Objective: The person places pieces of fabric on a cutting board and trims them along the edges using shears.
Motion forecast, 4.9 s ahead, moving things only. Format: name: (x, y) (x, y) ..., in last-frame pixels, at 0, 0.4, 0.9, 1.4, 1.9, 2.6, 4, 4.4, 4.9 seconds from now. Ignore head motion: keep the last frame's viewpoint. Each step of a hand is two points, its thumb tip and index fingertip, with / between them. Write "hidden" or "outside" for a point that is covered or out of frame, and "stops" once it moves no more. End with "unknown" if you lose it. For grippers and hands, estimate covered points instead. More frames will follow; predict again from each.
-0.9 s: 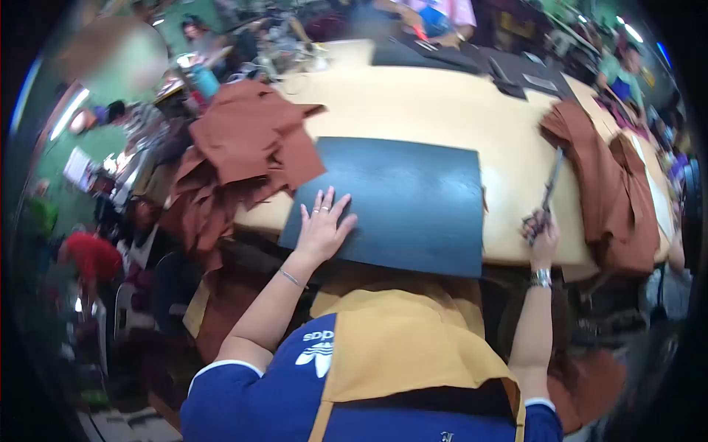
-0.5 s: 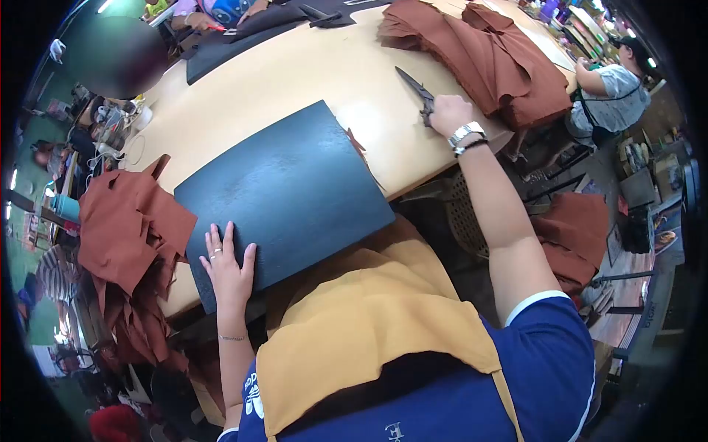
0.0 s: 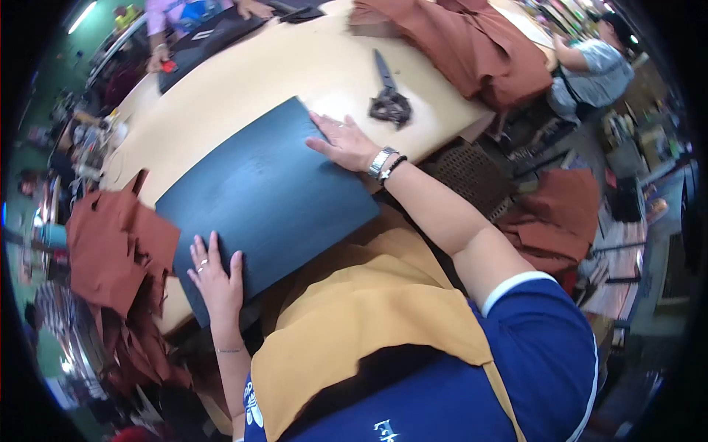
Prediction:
large rust-brown fabric piece: (559, 208) (559, 208) (569, 202) (525, 96) (212, 220) (203, 171) (235, 162) (238, 185) (192, 159)
thin brown fabric trimmings: (372, 194) (399, 236) (401, 242) stops
left hand: (236, 254)/(210, 235) (233, 252)/(213, 233) (233, 253)/(212, 234) (239, 259)/(213, 237) (184, 267)/(167, 251) (207, 212)/(188, 199) (214, 206)/(188, 185) (193, 232)/(166, 198) (218, 174)/(189, 168)
right hand: (308, 144)/(317, 112) (423, 251)/(416, 232) (553, 219)/(556, 214) (542, 64)/(543, 56) (280, 294)/(272, 284) (228, 53)/(227, 27) (346, 119)/(343, 87) (391, 96)/(391, 80) (301, 205)/(300, 183)

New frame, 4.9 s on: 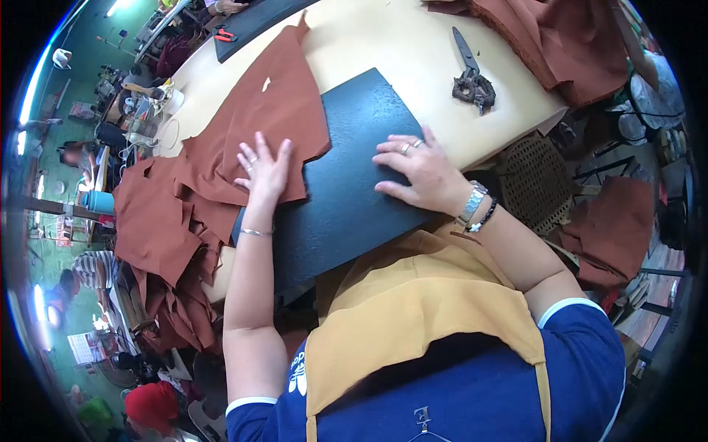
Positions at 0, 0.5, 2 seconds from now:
shears with wrapped handles: (470, 75) (468, 73) (442, 193)
large rust-brown fabric piece: (260, 127) (272, 138) (302, 156)
left hand: (289, 143)/(255, 136) (316, 183)/(302, 145) (370, 201)/(353, 158)
right hand: (383, 185)/(383, 161) (483, 94)/(492, 88) (472, 199)/(458, 223)

